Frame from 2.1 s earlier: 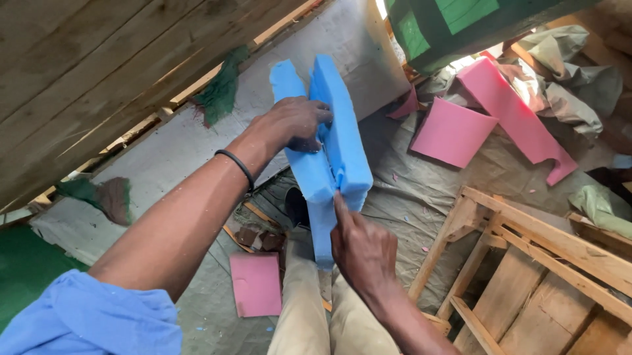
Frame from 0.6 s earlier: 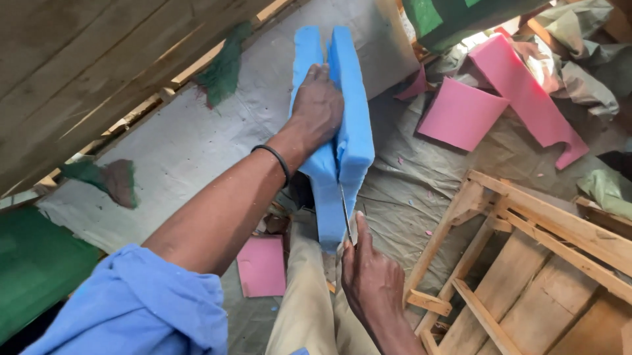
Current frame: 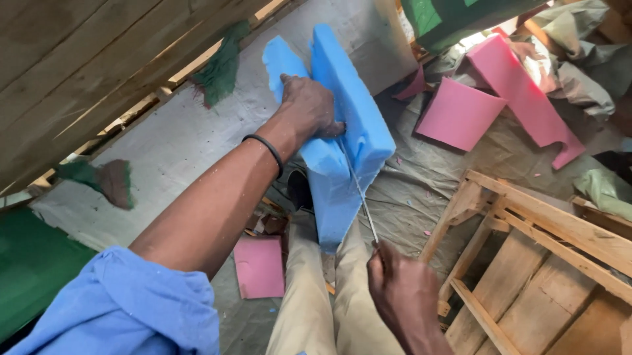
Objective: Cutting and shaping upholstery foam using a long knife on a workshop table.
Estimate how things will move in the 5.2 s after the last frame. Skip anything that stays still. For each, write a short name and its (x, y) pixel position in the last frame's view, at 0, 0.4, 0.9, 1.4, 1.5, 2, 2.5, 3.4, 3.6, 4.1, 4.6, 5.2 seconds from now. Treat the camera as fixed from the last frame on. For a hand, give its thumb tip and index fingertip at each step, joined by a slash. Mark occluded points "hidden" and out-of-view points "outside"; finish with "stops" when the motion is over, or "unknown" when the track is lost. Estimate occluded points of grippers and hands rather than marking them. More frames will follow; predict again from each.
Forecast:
blue foam slab: (334, 138) (334, 137) (330, 142) (323, 141) (320, 145) (328, 149) (326, 149) (320, 144) (309, 143) stops
long knife: (365, 207) (365, 215) (365, 224) (365, 234) (359, 239) (358, 162) (318, 121) (326, 166) (325, 163) (324, 157) (323, 168) (341, 247)
left hand: (349, 127)/(318, 116) (345, 126)/(307, 114) (348, 131)/(303, 114) (329, 120)/(309, 105) (327, 106)/(307, 98) (342, 106)/(298, 90) (343, 111)/(306, 91) (329, 107)/(287, 99) (312, 108)/(294, 105) (331, 109)/(302, 111) (334, 109)/(294, 115) (322, 160)/(310, 144)
right hand: (382, 251)/(378, 254) (350, 210)/(355, 217) (350, 201)/(353, 209) (383, 287)/(379, 251) (380, 291)/(372, 258) (399, 225)/(382, 188) (339, 144)/(331, 136) (347, 208)/(337, 186) (332, 216)/(322, 194) (338, 199)/(329, 169) (336, 209)/(329, 177) (347, 279)/(349, 263)

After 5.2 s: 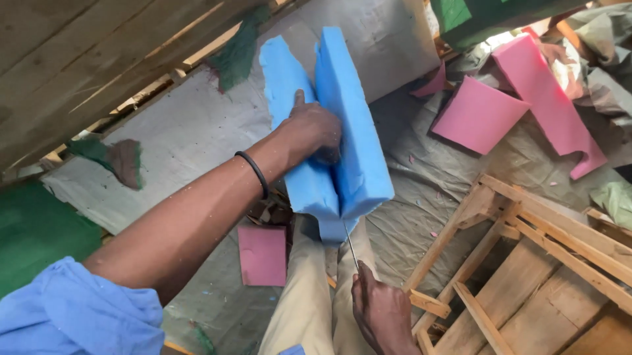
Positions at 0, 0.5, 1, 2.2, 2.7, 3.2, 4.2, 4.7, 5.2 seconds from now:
blue foam slab: (331, 138) (316, 133) (318, 126) (334, 130) (328, 131) (335, 137) (337, 155) (331, 160) (325, 163)
long knife: (352, 248) (340, 234) (338, 208) (355, 235) (365, 232) (378, 229) (329, 148) (328, 150) (326, 175)
left hand: (339, 158)/(327, 140) (284, 143)/(313, 128) (326, 125)/(310, 110) (338, 129)/(306, 111) (322, 104)/(314, 96) (350, 118)/(313, 91) (345, 114)/(310, 98) (340, 124)/(296, 109) (338, 130)/(289, 114)
right hand: (355, 281)/(358, 265) (347, 256)/(350, 265) (343, 242)/(344, 248) (360, 275)/(365, 282) unknown

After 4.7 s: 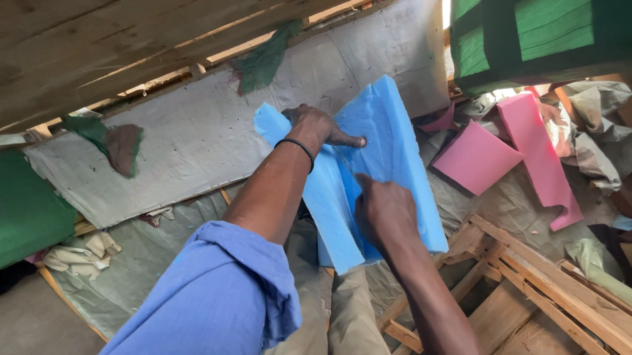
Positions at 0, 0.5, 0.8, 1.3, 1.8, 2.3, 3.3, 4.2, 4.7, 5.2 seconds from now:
blue foam slab: (351, 177) (345, 180) (342, 180) (329, 165) (330, 168) (326, 170) (342, 183) (347, 228) (365, 254) (373, 264)
long knife: (350, 168) (345, 192) (330, 171) (337, 211) (331, 208) (331, 225) (359, 222) (346, 228) (358, 261) (368, 287)
left hand: (370, 145)/(322, 123) (367, 150)/(314, 127) (363, 150)/(313, 129) (344, 151)/(326, 156) (354, 149)/(315, 158) (362, 149)/(317, 143) (369, 147)/(331, 140) (369, 177)/(337, 150) (379, 249)/(352, 184) (383, 222)/(358, 201)
right hand: (362, 199)/(356, 179) (359, 241)/(354, 216) (342, 199)/(335, 185) (349, 261)/(340, 219) (344, 267)/(335, 226) (337, 286)/(333, 246) (359, 287)/(365, 243) (349, 274)/(351, 240) unknown

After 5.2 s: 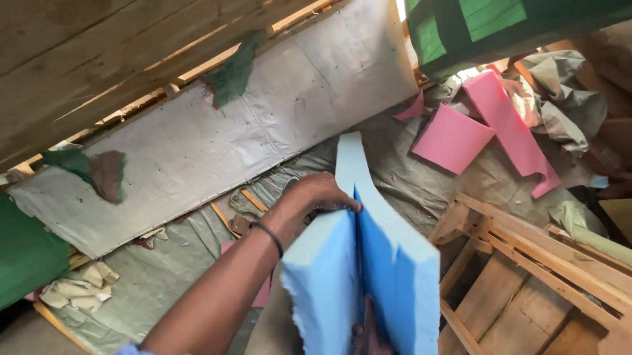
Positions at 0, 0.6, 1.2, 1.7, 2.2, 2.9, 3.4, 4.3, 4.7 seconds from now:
blue foam slab: (357, 251) (378, 206) (387, 209) (345, 237) (355, 228) (354, 231) (356, 231) (352, 240) (350, 242)
long knife: (361, 276) (378, 290) (366, 344) (415, 225) (384, 175) (370, 162) (365, 189) (362, 232) (357, 234)
left hand: (361, 211)/(338, 195) (366, 259)/(358, 228) (367, 253)/(360, 223) (336, 311)/(323, 288) (364, 222)/(344, 216) (354, 166)/(351, 151) (354, 164)/(351, 158) (367, 199)/(346, 189) (349, 210)/(343, 212)
right hand: (361, 330)/(369, 299) (373, 335)/(361, 335) (389, 319)/(384, 300) (417, 293)/(423, 262) (380, 208)/(383, 187) (372, 190)/(370, 173) (367, 217)/(365, 199) (364, 259)/(364, 236) (359, 264)/(359, 240)

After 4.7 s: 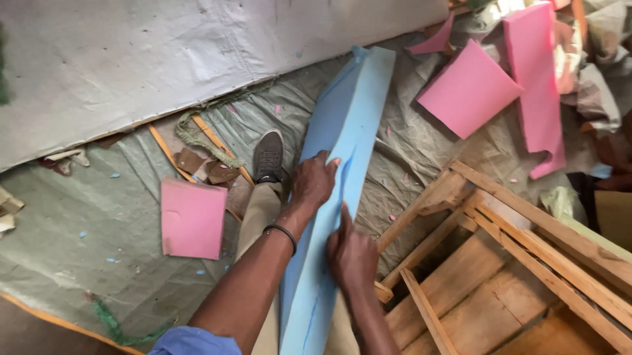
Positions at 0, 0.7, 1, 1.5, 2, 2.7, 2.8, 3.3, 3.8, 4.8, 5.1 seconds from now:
blue foam slab: (331, 202) (329, 197) (327, 201) (341, 203) (394, 206) (457, 288) (381, 287) (257, 152) (337, 135) (360, 142) (348, 157)
long knife: (344, 192) (327, 252) (330, 232) (343, 260) (417, 348) outside outside (348, 71) (566, 105) (360, 97) (351, 125)
left hand: (337, 159)/(328, 160) (340, 150)/(317, 151) (326, 218)/(314, 216) (345, 193)/(323, 206) (425, 80)/(380, 90) outside outside (158, 253)/(152, 147) (361, 49)/(352, 22) (420, 32)/(359, 35) (426, 31)/(353, 35)
right hand: (339, 233)/(344, 201) (315, 301)/(326, 262) (329, 277)/(333, 239) (331, 317)/(343, 268) outside/(427, 335) outside outside (398, 218)/(373, 144) (548, 260)/(555, 169) (365, 131)/(359, 115) (347, 188)/(350, 149)

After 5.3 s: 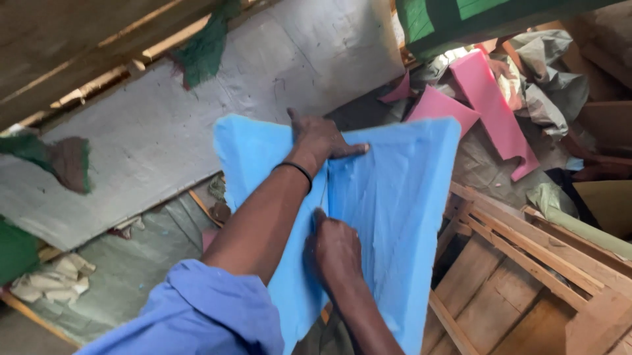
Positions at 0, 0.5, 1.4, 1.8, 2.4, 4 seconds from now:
blue foam slab: (334, 222) (342, 218) (337, 183) (333, 183) (337, 176) (352, 168)
long knife: (323, 197) (341, 204) (337, 192) (338, 210) (352, 277) (375, 248)
left hand: (375, 153)/(325, 141) (350, 151)/(322, 161) (370, 153)/(330, 154) (373, 152)/(327, 153) (364, 152)/(345, 164) (372, 153)/(353, 145)
right hand: (319, 236)/(318, 216) (358, 230)/(347, 219) (346, 220)/(341, 201) (347, 250)/(342, 225) (354, 301)/(356, 276) (393, 299)/(389, 273)

